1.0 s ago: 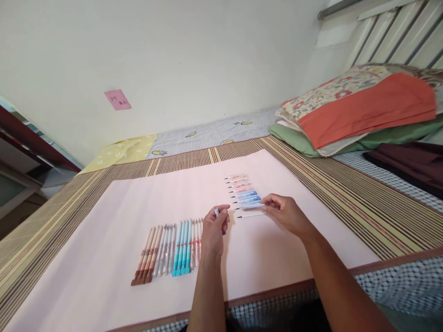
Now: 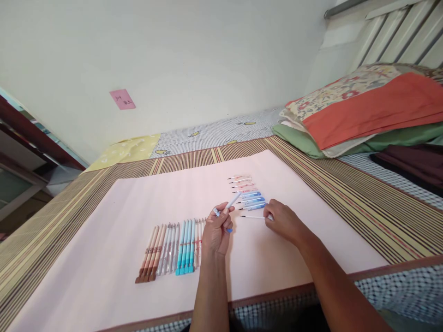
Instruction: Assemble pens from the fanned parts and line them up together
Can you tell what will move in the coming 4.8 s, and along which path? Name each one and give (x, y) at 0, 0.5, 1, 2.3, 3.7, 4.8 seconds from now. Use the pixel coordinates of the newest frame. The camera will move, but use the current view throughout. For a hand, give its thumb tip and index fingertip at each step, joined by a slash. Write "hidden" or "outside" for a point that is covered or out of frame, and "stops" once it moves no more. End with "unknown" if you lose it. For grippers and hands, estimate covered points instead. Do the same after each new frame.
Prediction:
blue pen upper barrel: (223, 221) (224, 221) (226, 220) (226, 220) (252, 197) (259, 201)
pale blue pen lower barrel: (233, 201) (235, 202) (240, 203) (234, 205) (221, 197) (234, 204)
thin white ink refill: (255, 217) (264, 193) (268, 193) (250, 200) (229, 189) hidden
left hand: (230, 209)/(227, 206) (230, 209)/(229, 206) (233, 209)/(232, 206) (230, 208)/(229, 204) (214, 206)/(213, 207) (223, 205)/(224, 210)
right hand: (272, 218)/(267, 220) (281, 189)/(278, 188) (284, 188)/(281, 189) (264, 197)/(257, 196) (253, 200)/(249, 203) (263, 200)/(256, 198)

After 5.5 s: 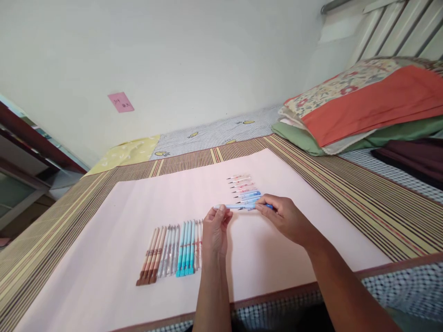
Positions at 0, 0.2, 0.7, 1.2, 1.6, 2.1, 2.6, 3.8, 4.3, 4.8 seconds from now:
blue pen upper barrel: (259, 206) (258, 206) (258, 209) (251, 206) (253, 206) (249, 204) (249, 206) (238, 221) (229, 233) (217, 249)
pale blue pen lower barrel: (232, 207) (229, 206) (228, 208) (224, 207) (225, 207) (223, 206) (222, 207) (217, 209) (219, 211) (212, 225)
left hand: (223, 204)/(223, 206) (227, 209)/(224, 204) (226, 206)/(225, 204) (220, 203)/(219, 204) (222, 207)/(221, 203) (216, 205)/(216, 202) (219, 205)/(218, 203) (212, 205)/(210, 203) (198, 203)/(198, 201) (172, 214)/(174, 210)
right hand: (257, 205)/(261, 215) (257, 204)/(259, 216) (255, 204)/(259, 220) (250, 210)/(249, 207) (253, 205)/(255, 210) (262, 197)/(248, 197) (260, 200)/(245, 203) (247, 229)/(244, 224) (236, 245)/(235, 241) (223, 259)/(220, 256)

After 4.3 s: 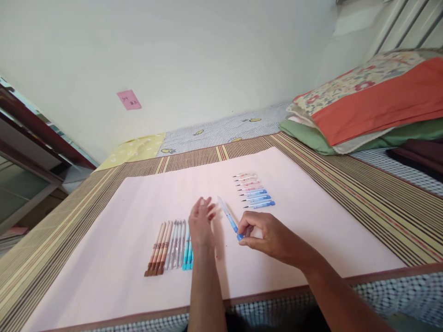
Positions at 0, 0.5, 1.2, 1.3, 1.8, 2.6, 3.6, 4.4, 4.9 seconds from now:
blue pen upper barrel: (235, 230) (222, 245) (221, 251) stops
pale blue pen lower barrel: (224, 207) (217, 222) (217, 225) stops
left hand: (204, 200)/(204, 198) (178, 209)/(180, 206) (182, 211)/(182, 208) (182, 212)/(182, 208) (183, 211)/(183, 207) (180, 211)/(181, 208) (206, 220)/(211, 207) (208, 217)/(212, 207) (203, 217)/(206, 209)
right hand: (242, 241)/(241, 237) (228, 255)/(225, 252) (226, 262)/(223, 263) (226, 263)/(223, 263) (226, 266)/(224, 265) (221, 250)/(209, 240) (233, 234)/(227, 231) stops

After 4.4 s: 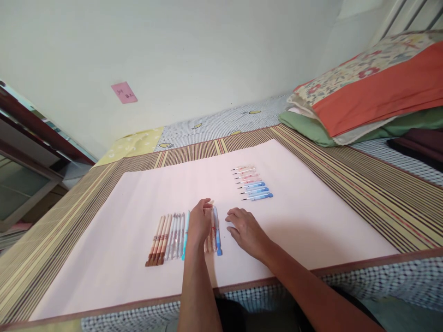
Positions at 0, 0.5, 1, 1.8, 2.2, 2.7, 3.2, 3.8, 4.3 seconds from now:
left hand: (207, 210)/(211, 200) (201, 210)/(205, 202) (200, 211)/(204, 201) (198, 212)/(202, 204) (197, 212)/(202, 204) (200, 211)/(205, 205) (187, 202)/(189, 196) outside (318, 297)/(327, 301)
right hand: (231, 227)/(225, 223) (231, 226)/(225, 223) (231, 227)/(226, 223) (231, 227)/(226, 224) (231, 227)/(226, 224) (231, 227)/(226, 224) (232, 223)/(227, 223) (272, 244)/(274, 255) (330, 297)/(321, 305)

